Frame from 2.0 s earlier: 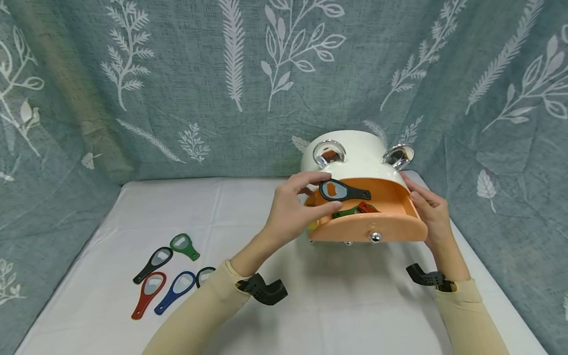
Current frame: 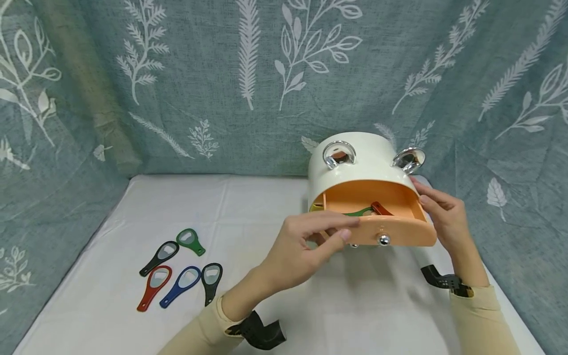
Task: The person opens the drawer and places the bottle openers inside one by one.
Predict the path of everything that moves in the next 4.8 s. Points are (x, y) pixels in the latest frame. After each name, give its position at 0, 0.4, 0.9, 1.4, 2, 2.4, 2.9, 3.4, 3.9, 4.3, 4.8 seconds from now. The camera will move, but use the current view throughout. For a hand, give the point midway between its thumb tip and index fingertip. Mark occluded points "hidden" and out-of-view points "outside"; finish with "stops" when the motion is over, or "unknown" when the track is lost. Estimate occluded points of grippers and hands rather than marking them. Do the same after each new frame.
orange drawer: (375, 223) (375, 223) (376, 224) (376, 224) (374, 219) (373, 214) (370, 204) (368, 198) stops
left hand: (340, 228) (367, 251) (373, 241) (373, 236) (370, 230) (368, 222) (365, 212) (363, 205) (344, 222) (346, 226) (351, 227)
right hand: (400, 191) (400, 178) (392, 177) (394, 177) (395, 179) (394, 180) (400, 181) (396, 189) stops

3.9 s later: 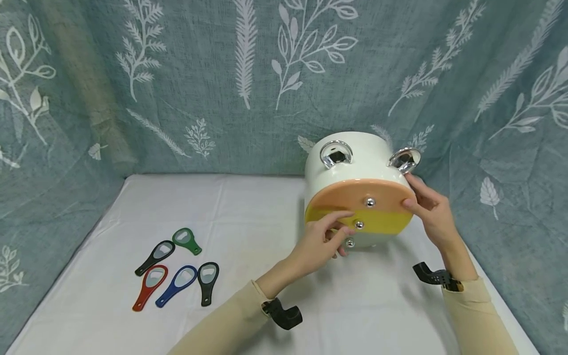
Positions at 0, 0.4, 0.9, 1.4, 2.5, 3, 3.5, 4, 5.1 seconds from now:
yellow drawer: (359, 221) (359, 221) (359, 221) (359, 225) (359, 226) (359, 226) (364, 229) (366, 240) (368, 244)
left hand: (339, 221) (341, 226) (346, 226) (346, 226) (346, 227) (349, 228) (353, 236) (357, 252) (243, 272)
right hand: (390, 187) (389, 187) (390, 190) (390, 190) (390, 192) (390, 191) (392, 193) (396, 200) (394, 199)

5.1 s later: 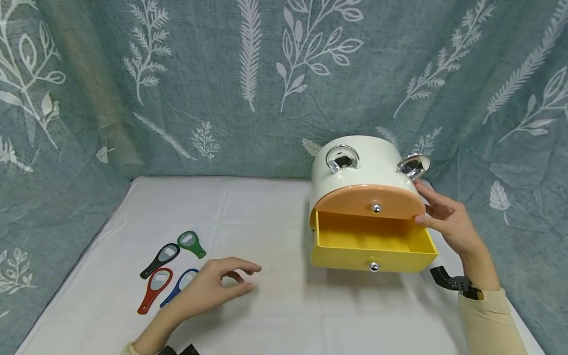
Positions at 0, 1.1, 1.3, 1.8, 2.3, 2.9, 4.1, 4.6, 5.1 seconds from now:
black bottle opener: (213, 284) (213, 284) (213, 284) (213, 284) (224, 287) (226, 285) (222, 284) (224, 281) (239, 259)
left hand: (248, 274) (201, 272) (201, 276) (206, 275) (215, 278) (216, 279) (220, 279) (221, 276) (236, 256)

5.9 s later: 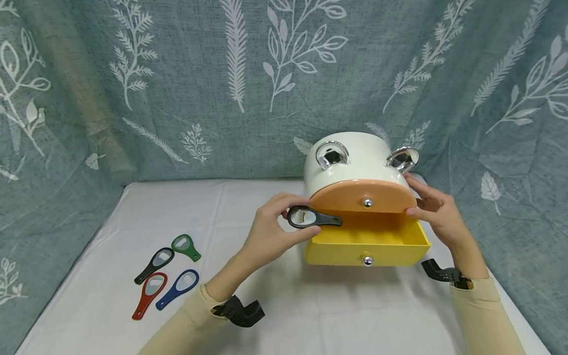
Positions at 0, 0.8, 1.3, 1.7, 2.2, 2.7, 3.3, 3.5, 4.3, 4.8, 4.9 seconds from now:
black bottle opener: (311, 218) (330, 242) stops
blue bottle opener: (180, 287) (180, 287) (180, 287) (180, 287) (180, 287) (196, 282) (202, 284) (204, 282) (208, 282) stops
left hand: (303, 217) (322, 218) (252, 245) (181, 241) (180, 269) (194, 278) (195, 278) (193, 276) (195, 277) (200, 281) (202, 281)

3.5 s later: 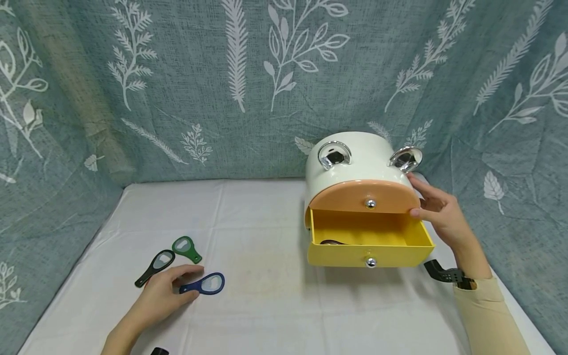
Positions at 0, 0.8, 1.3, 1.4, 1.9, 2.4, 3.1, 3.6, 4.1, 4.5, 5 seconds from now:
blue bottle opener: (205, 285) (209, 284) (211, 286) (213, 286) (216, 284) (215, 284) (225, 262) (291, 223) (338, 225) (341, 241) (341, 241)
left hand: (194, 278) (195, 280) (201, 283) (203, 284) (205, 283) (203, 280) (211, 258) (270, 223) (320, 221) (329, 225) (273, 230)

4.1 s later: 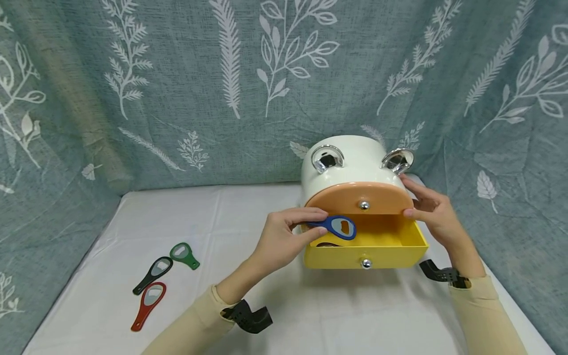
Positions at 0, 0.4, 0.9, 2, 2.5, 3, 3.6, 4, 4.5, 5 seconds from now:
blue bottle opener: (334, 227) (337, 243) stops
green bottle opener: (184, 255) (184, 255) (184, 255) (184, 255) (184, 255) (184, 255) (187, 255) (187, 254) (199, 262) (204, 265)
left hand: (314, 223) (323, 227) (268, 233) (169, 262) (179, 255) (180, 259) (181, 252) (181, 250) (190, 254) (192, 260)

